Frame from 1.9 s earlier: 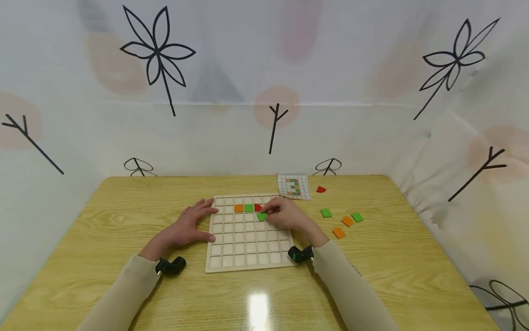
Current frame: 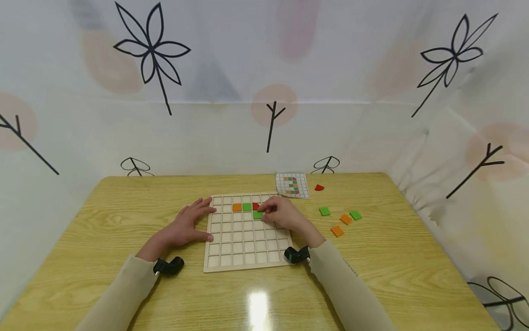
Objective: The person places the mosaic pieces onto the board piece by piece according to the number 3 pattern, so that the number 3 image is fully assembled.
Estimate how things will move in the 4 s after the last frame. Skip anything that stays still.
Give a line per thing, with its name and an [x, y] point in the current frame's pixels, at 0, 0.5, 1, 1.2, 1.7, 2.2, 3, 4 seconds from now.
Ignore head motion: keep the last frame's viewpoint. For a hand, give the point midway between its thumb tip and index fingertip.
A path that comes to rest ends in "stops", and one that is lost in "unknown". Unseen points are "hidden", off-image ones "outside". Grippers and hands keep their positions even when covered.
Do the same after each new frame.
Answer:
orange square tile: [337, 231] [337, 231] [337, 231] [337, 231] [337, 231] [336, 231] [335, 231] [327, 227]
right hand: [267, 216] [274, 209] [295, 211] [308, 213] [335, 222] [343, 231] [340, 233] [331, 229]

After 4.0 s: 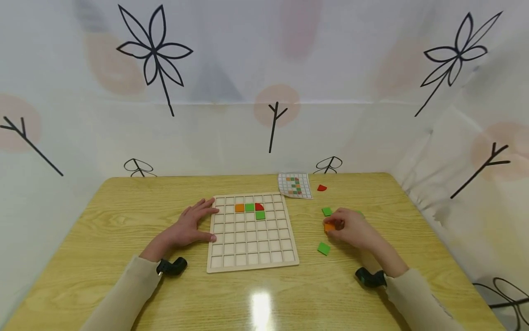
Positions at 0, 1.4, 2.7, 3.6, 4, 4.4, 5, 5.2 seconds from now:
orange square tile: [330, 227] [270, 222] [261, 224] stops
right hand: [334, 229] [273, 224] [266, 227] [277, 219] [301, 215] [318, 228] [328, 246] [328, 247]

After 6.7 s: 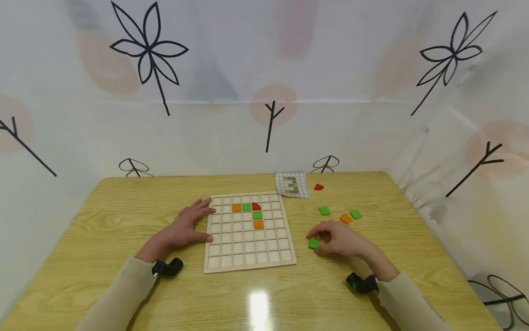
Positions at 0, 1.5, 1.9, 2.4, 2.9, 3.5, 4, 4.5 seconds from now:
green square tile: [314, 244] [307, 232] [295, 227] [278, 227] [266, 225] [255, 224] [249, 225] [248, 226]
right hand: [320, 246] [313, 235] [301, 230] [283, 229] [271, 228] [261, 226] [256, 228] [253, 228]

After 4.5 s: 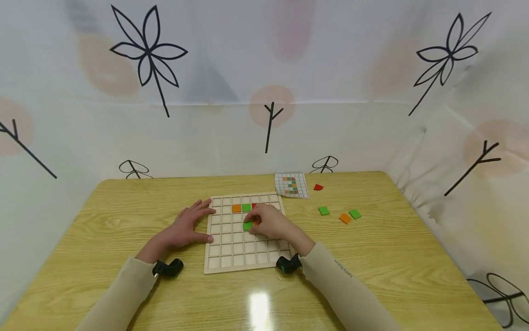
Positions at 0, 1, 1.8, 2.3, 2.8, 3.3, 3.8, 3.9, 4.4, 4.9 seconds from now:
right hand: [253, 228] [256, 225] [281, 215] [311, 211] [328, 211] [329, 212] [326, 214] stops

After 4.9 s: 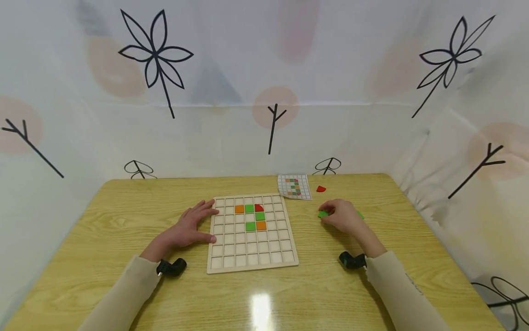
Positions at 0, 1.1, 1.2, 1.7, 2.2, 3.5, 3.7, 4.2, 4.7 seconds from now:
green square tile: [323, 214] [302, 218] [298, 219] [283, 225] [269, 231] [263, 236] stops
right hand: [328, 216] [308, 221] [304, 222] [288, 228] [274, 233] [267, 238] [267, 238] [266, 239] [268, 234]

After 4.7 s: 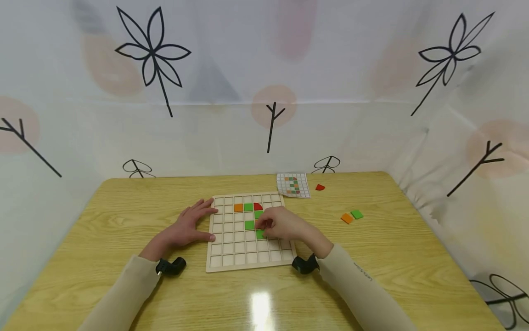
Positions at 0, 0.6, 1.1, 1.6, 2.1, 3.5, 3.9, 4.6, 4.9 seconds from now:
right hand: [267, 233] [278, 223] [295, 212] [313, 192] [323, 188] [326, 197] [326, 197] [326, 198] [322, 199]

